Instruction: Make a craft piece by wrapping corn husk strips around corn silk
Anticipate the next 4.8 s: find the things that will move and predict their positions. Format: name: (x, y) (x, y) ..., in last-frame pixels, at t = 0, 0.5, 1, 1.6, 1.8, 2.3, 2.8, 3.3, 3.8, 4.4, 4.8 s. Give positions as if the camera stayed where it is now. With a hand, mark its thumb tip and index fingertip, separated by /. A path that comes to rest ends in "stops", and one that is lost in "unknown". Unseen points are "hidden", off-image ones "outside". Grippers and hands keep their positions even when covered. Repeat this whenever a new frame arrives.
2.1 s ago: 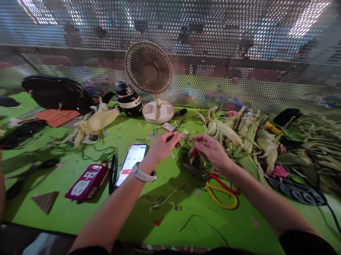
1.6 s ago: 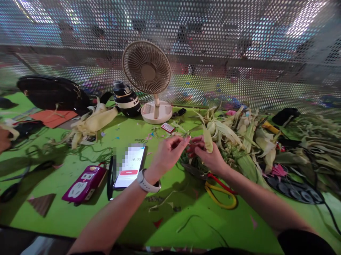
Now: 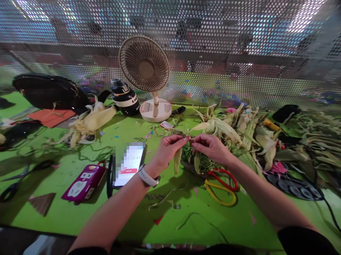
twisted corn husk strip craft piece: (189, 140) (187, 138) (189, 137) (189, 136) (187, 134) (190, 142) (191, 142) (189, 144) (198, 148) (196, 149) (199, 146)
left hand: (191, 140)/(190, 139) (187, 136)/(186, 134) (188, 137)/(189, 135) (188, 137)/(189, 137) (187, 136)/(186, 137) (189, 141)/(190, 143) (192, 141)/(188, 147) (193, 144)/(186, 149) (197, 155)/(194, 158) (201, 156)/(200, 156) (203, 157)/(199, 159)
right hand: (192, 144)/(193, 146) (191, 150)/(189, 149) (184, 153)/(187, 149) (186, 151)/(185, 150) (191, 146)/(189, 147) (193, 142)/(195, 146) (194, 141)/(194, 142) (193, 154)/(187, 153) (200, 142)/(193, 142) (196, 141)/(194, 146) (198, 132)/(193, 142)

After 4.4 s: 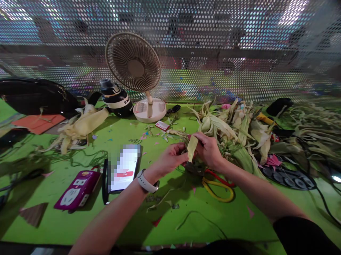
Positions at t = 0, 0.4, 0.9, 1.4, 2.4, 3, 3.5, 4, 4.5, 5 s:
twisted corn husk strip craft piece: (191, 148) (194, 145) (194, 144) (190, 141) (194, 149) (193, 152) (194, 150) (194, 148) (194, 144) (193, 141)
left hand: (197, 155)/(195, 155) (198, 155)/(195, 158) (197, 153)/(192, 160) (192, 147)/(186, 153) (194, 154)/(191, 159) (194, 158)/(191, 162) (195, 153)/(193, 156) (193, 150)/(191, 152) (194, 154)/(195, 154) (194, 154)/(195, 155)
right hand: (191, 139)/(189, 145) (192, 131)/(188, 141) (192, 131)/(190, 141) (200, 131)/(200, 128) (198, 150)/(205, 155) (193, 150)/(197, 153) (192, 137)/(183, 127) (203, 152)/(195, 150) (197, 143)/(193, 145) (193, 142)/(195, 148)

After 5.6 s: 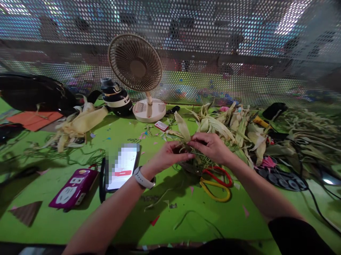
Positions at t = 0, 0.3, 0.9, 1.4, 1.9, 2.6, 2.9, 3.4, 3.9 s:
twisted corn husk strip craft piece: (187, 144) (187, 144) (188, 143) (190, 141) (191, 141) (191, 141) (189, 149) (191, 150) (191, 152)
left hand: (194, 157)/(194, 149) (197, 155)/(192, 150) (196, 152)/(194, 152) (193, 148)/(191, 148) (193, 148)/(192, 146) (189, 145)/(187, 146) (191, 147)/(186, 149) (191, 158)/(191, 151) (190, 159)/(195, 153)
right hand: (189, 144)/(191, 148) (189, 143)/(191, 148) (190, 143)/(191, 146) (194, 132)/(196, 137) (192, 135)/(201, 147) (197, 136)/(197, 140) (192, 147)/(195, 152) (193, 149)/(195, 151) (194, 152)/(195, 153)

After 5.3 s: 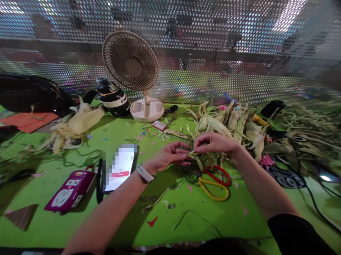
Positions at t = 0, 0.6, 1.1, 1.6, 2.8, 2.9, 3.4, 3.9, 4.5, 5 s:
twisted corn husk strip craft piece: (192, 152) (191, 150) (191, 148) (193, 139) (190, 138) (187, 138) (187, 141) (188, 143) (190, 140) (188, 141)
left hand: (188, 157)/(188, 149) (188, 153)/(185, 150) (188, 151)/(187, 146) (185, 147)/(184, 142) (189, 144)/(187, 133) (185, 142)/(180, 128) (189, 150)/(185, 128) (189, 151)/(186, 130) (191, 148)/(190, 143) (193, 153)/(193, 149)
right hand: (196, 153)/(195, 154) (194, 150)/(194, 150) (191, 143)/(190, 143) (201, 119)/(201, 133) (194, 130)/(188, 133) (192, 132)/(188, 137) (190, 137)/(191, 139) (188, 137)/(190, 142) (188, 134)/(185, 134) (185, 135)/(181, 139)

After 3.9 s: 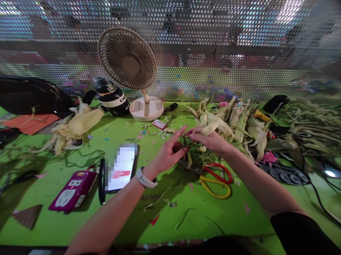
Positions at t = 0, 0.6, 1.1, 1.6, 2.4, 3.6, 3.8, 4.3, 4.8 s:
twisted corn husk strip craft piece: (188, 142) (190, 138) (188, 139) (179, 137) (177, 137) (175, 137) (172, 136) (172, 136) (177, 135)
left hand: (189, 150)/(186, 128) (191, 147)/(190, 141) (193, 152)/(193, 147) (184, 140)/(179, 137) (176, 132)/(182, 136) (175, 136)/(183, 136) (170, 132)/(178, 131) (175, 133)/(181, 133) (177, 137)/(181, 142)
right hand: (188, 135)/(190, 141) (188, 132)/(185, 132) (185, 134)/(181, 137) (183, 136)/(185, 140) (181, 142)/(178, 145) (181, 144)/(181, 139) (182, 141)/(183, 134) (184, 151)/(181, 145) (184, 141)/(185, 146)

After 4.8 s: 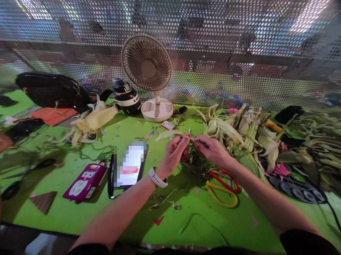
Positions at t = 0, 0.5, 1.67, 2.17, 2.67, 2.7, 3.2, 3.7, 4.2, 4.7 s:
right hand: (194, 144)/(195, 149) (197, 141)/(197, 147) (196, 141)/(197, 147) (196, 140)/(197, 145) (187, 151)/(191, 157) (187, 152)/(191, 158) (187, 160)/(191, 165) (188, 159)/(193, 163) (190, 152)/(189, 149) (190, 153)/(191, 141)

